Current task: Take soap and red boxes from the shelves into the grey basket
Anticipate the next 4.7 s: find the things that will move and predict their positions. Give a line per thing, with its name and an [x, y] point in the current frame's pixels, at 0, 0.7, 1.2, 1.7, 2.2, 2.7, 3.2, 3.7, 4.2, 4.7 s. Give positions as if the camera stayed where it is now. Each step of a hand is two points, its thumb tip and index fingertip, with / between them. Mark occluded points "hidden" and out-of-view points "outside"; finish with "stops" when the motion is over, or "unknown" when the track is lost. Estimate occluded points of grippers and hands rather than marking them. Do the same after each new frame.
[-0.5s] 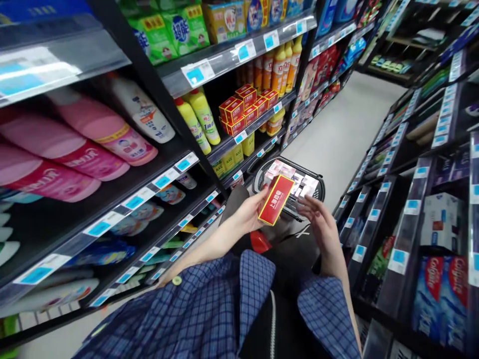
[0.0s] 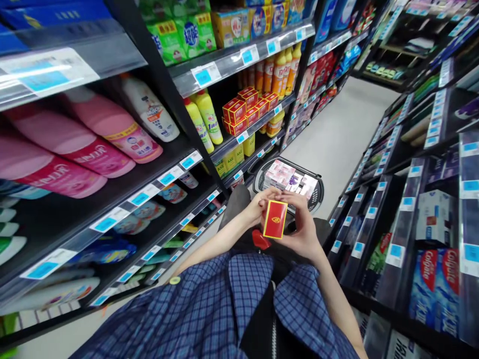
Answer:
red soap box with yellow edges: [275, 219] [283, 204] [292, 200] [297, 184] stops
left hand: [277, 197]/[280, 197] [283, 219]/[287, 191] [289, 198]/[295, 191] [297, 180]/[292, 177] [292, 190]/[297, 180] [291, 187]/[295, 181] [291, 188]/[294, 182] [290, 189]/[295, 183] [288, 186]/[294, 183] [289, 188]/[297, 180]
right hand: [268, 231]/[281, 201] [288, 216]/[286, 205] [295, 205]/[293, 202] [312, 226]/[316, 223] [313, 225]/[316, 223] [312, 225]/[316, 222] [312, 225]/[316, 222] [312, 198]/[314, 198] [308, 195]/[310, 195] [310, 193]/[312, 195]

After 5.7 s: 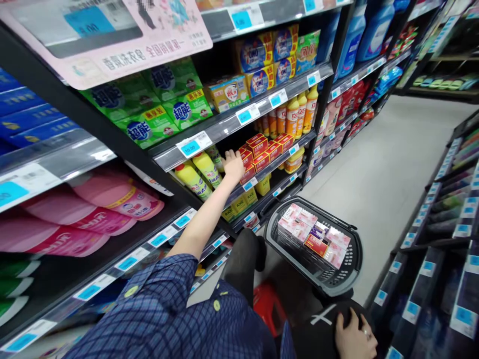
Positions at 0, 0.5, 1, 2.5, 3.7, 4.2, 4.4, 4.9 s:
red soap box with yellow edges: [244, 157] [250, 166] [287, 285] [309, 281] [318, 230] stops
left hand: [245, 167]/[237, 155] [251, 172]/[244, 168] [289, 258]/[303, 260] [303, 305]/[299, 276] [264, 273]/[268, 265] [295, 252]/[299, 242] [311, 254]/[320, 234] [312, 250]/[318, 235]

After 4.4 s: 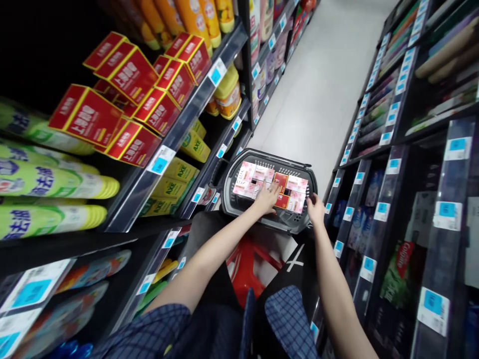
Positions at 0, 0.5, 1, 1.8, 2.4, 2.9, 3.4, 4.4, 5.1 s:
red soap box with yellow edges: [86, 117] [86, 117] [86, 117] [86, 117] [86, 117] [86, 117] [86, 117] [86, 117] [100, 103]
left hand: [276, 211]/[281, 188] [276, 205]/[279, 187] [276, 205]/[279, 187] [280, 206]/[285, 194] [282, 198]/[283, 186] [276, 181]/[280, 171] [277, 183]/[280, 172] [279, 206]/[284, 195] [124, 123]/[61, 87]
right hand: [309, 198]/[313, 193] [302, 189]/[303, 184] [301, 189]/[303, 184] [297, 200]/[301, 201] [302, 199]/[305, 198] [301, 187]/[307, 180] [301, 187]/[306, 181] [313, 232]/[320, 230] [305, 232]/[309, 234]

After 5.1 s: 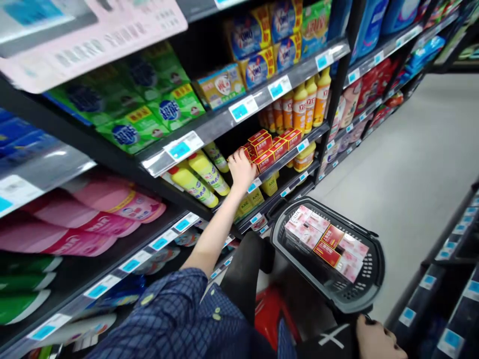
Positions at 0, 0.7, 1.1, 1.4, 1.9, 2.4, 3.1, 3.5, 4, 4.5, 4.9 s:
red soap box with yellow edges: [245, 155] outside [296, 347] [288, 338] [271, 344] outside [353, 248] [339, 235] stops
left hand: [253, 165]/[243, 150] outside/[273, 327] [263, 355]/[278, 329] outside/[278, 310] outside/[281, 293] outside/[299, 357] [250, 274]/[239, 254] stops
right hand: [355, 310]/[360, 318] outside outside/[312, 346] outside/[311, 341] outside outside/[293, 311] [351, 258]/[361, 247] [340, 244]/[346, 234] [334, 240]/[341, 232] [340, 243]/[345, 233] [340, 244]/[346, 235]

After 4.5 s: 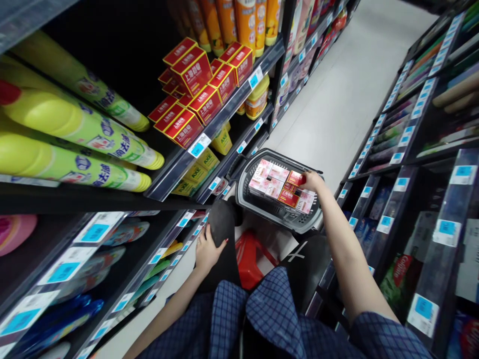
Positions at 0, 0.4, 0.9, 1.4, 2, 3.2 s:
red soap box with yellow edges: [184, 129] [184, 129] [184, 129] [184, 129] [186, 122] outside
left hand: [225, 237]/[208, 224] [225, 238]/[208, 224] [225, 238]/[208, 224] [225, 239]/[211, 224] [183, 131]/[173, 118] unknown
right hand: [299, 187]/[302, 178] [299, 188]/[304, 179] [299, 188]/[304, 179] [300, 186]/[304, 175] [319, 244]/[318, 239] outside/[316, 335]

